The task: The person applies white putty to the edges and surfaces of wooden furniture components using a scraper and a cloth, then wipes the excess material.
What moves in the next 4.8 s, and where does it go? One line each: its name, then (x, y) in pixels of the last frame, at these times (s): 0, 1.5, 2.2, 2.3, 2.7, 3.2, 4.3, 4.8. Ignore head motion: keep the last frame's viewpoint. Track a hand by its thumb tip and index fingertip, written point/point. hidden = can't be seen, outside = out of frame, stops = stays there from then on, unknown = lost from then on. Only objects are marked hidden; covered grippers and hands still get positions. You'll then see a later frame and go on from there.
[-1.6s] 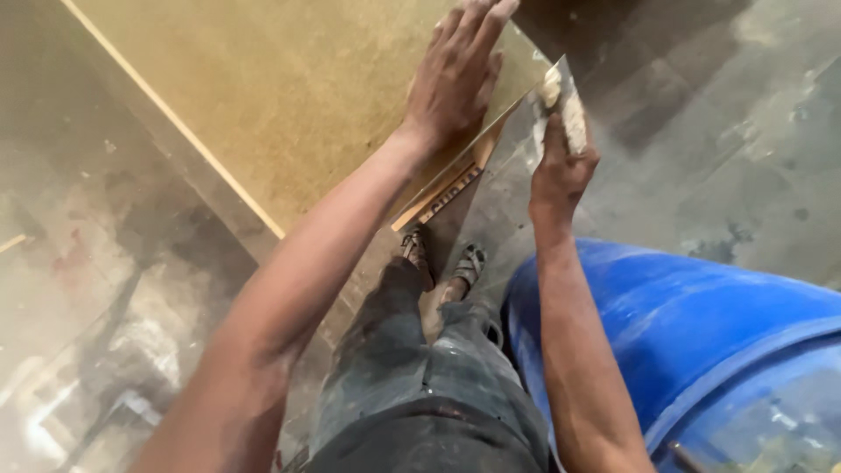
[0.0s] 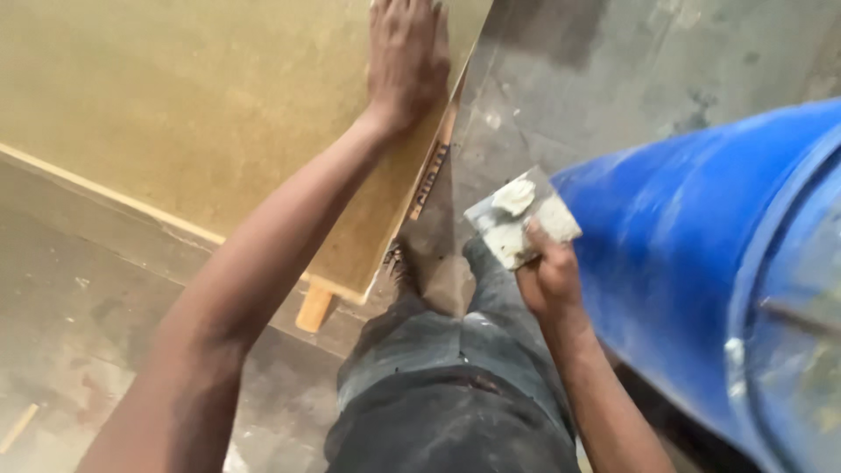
flat metal putty scraper: (522, 218) outside outside outside outside outside outside outside
left hand: (438, 11)/outside outside outside outside outside outside outside outside
right hand: (533, 221)/(529, 199) outside outside outside outside outside outside outside

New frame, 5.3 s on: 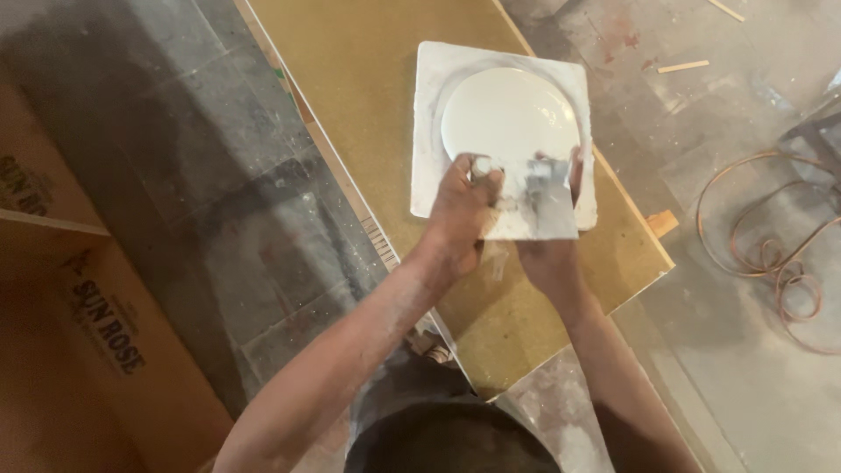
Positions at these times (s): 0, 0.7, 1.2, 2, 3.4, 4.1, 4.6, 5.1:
flat metal putty scraper: (528, 198) (605, 95) (638, 147) (637, 138) (671, 53) (686, 250) (672, 56) (627, 105)
left hand: (500, 168)/(504, 154) (481, 210)/(482, 177) (449, 168)/(428, 142) (483, 198)/(473, 175) (478, 194)/(469, 173) (481, 192)/(476, 171) (478, 197)/(471, 176) (480, 196)/(470, 179)
right hand: (518, 217)/(548, 162) (612, 113)/(601, 106) (650, 142)/(645, 135) (644, 123)/(634, 129) (678, 65)/(670, 59) (696, 221)/(704, 215) (693, 64)/(674, 46) (653, 96)/(633, 101)

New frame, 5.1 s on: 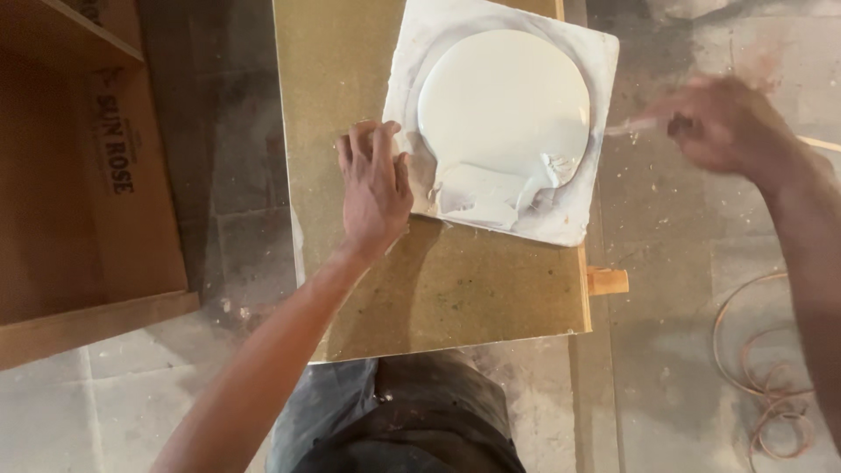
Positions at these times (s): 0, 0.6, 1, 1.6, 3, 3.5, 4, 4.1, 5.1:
flat metal putty scraper: (636, 126) (714, 175) (626, 90) (553, 193) (496, 194) (509, 67) (462, 32) (427, 63) (503, 174)
white square putty board: (499, 121) (499, 115) (499, 118) (474, 110) (456, 106) (454, 103) (459, 101) (462, 98) (466, 100)
left hand: (403, 151)/(396, 127) (399, 157)/(397, 127) (400, 155)/(391, 124) (394, 156)/(387, 121) (378, 155)/(373, 114) (367, 149)/(360, 110) (367, 145)/(362, 110) (370, 142)/(364, 116) (373, 142)/(365, 107)
right hand: (668, 128)/(646, 124) (709, 173)/(714, 162) (631, 102)/(635, 95) (542, 184)/(548, 171) (541, 201)/(506, 182) (540, 77)/(517, 62) (481, 33)/(456, 37) (456, 58)/(425, 72) (525, 199)/(502, 169)

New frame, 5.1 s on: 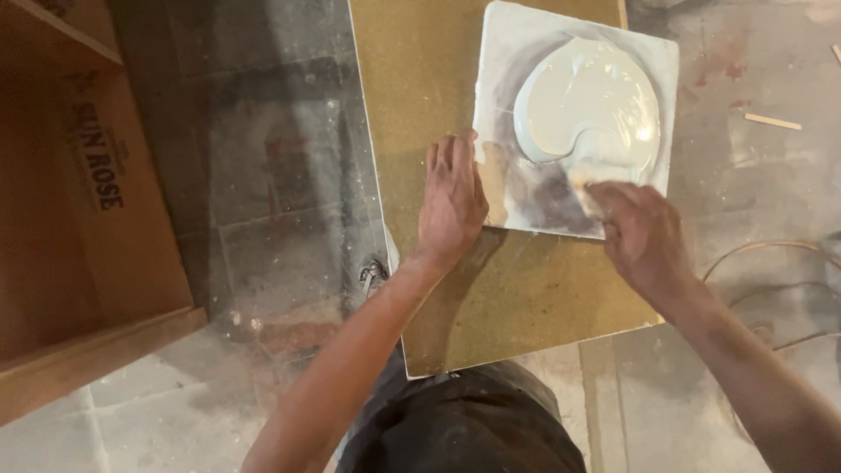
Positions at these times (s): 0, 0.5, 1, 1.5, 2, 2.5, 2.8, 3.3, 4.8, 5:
flat metal putty scraper: (598, 188) (586, 210) (580, 168) (694, 161) (541, 229) (600, 44) (588, 50) (692, 156) (650, 199) (656, 182)
left hand: (473, 164)/(469, 131) (474, 169)/(473, 132) (471, 169)/(474, 133) (472, 171)/(474, 132) (469, 169)/(469, 135) (469, 171)/(474, 135) (467, 176)/(474, 135) (470, 179)/(480, 133) stops
right hand: (621, 210)/(598, 183) (626, 214)/(597, 188) (603, 212)/(581, 182) (682, 168)/(681, 154) (559, 266)/(544, 240) (628, 60)/(611, 50) (620, 38)/(573, 55) (689, 157)/(701, 156) (644, 208)/(640, 192) (652, 199)/(647, 179)

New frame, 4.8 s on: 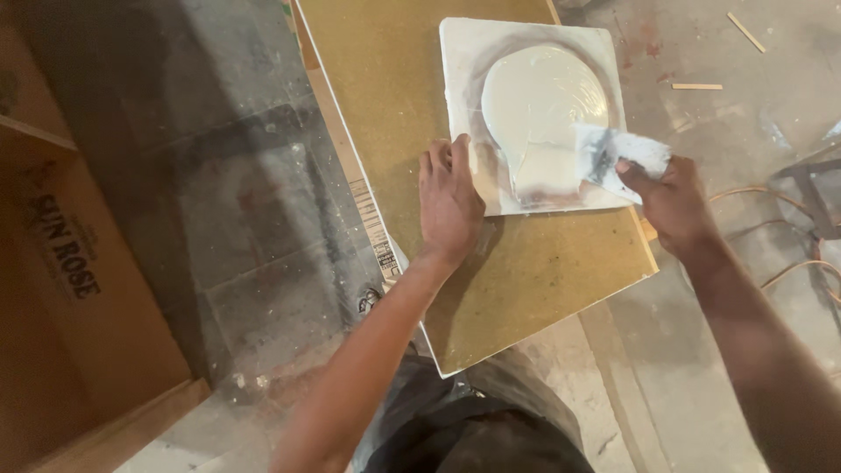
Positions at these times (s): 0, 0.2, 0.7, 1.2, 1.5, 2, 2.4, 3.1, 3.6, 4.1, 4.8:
flat metal putty scraper: (620, 162) (622, 146) (676, 152) (738, 118) (730, 110) (672, 113) (685, 137) (673, 202) (686, 280) (681, 288) (672, 291)
white square putty board: (535, 116) (539, 114) (562, 122) (566, 114) (498, 38) (494, 49) stops
left hand: (457, 187)/(462, 137) (454, 183)/(458, 137) (579, 145)/(607, 106) (642, 207)/(637, 184) (575, 109)/(571, 89) (548, 123)/(552, 95) (569, 217)/(567, 186) (562, 214)/(555, 190) stops
right hand: (617, 171)/(610, 159) (622, 161)/(613, 145) (680, 157)/(672, 146) (755, 116)/(743, 103) (745, 110)/(730, 100) (683, 122)/(670, 99) (689, 148)/(680, 128) (688, 198)/(660, 206) (717, 264)/(676, 272) (709, 281)/(672, 283) (701, 281)/(666, 282)

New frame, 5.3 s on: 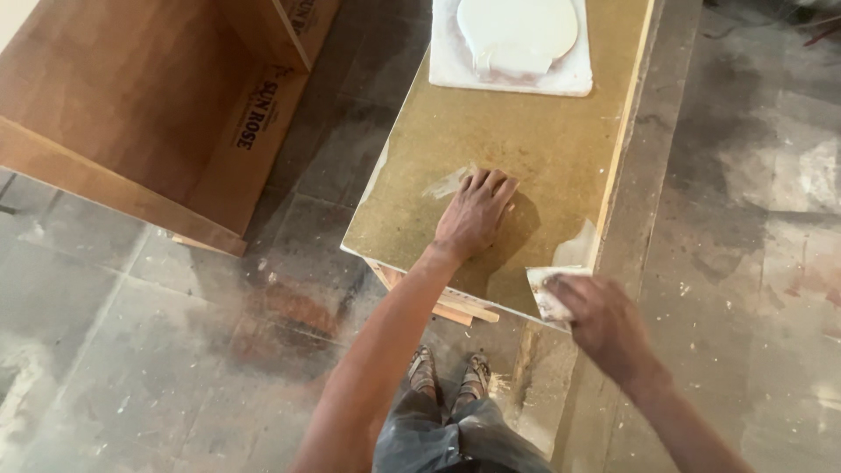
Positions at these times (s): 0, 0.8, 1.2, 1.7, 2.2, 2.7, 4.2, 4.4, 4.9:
flat metal putty scraper: (555, 292) (562, 341) (591, 310) (561, 324) (440, 290) (458, 262) (515, 346) (497, 361) (515, 348)
left hand: (511, 206)/(513, 181) (512, 204)/(513, 178) (502, 208)/(511, 186) (430, 201)/(450, 174) (427, 192)/(443, 167) (423, 181)/(438, 154) (421, 207)/(434, 184) (415, 221)/(426, 194) (405, 234)/(414, 206)
right hand: (564, 308)/(546, 286) (598, 354)/(559, 334) (593, 326)/(587, 300) (555, 333)/(559, 315) (458, 316)/(460, 291) (468, 286)/(469, 265) (514, 350)/(524, 344) (494, 373)/(507, 361) (509, 355)/(512, 361)

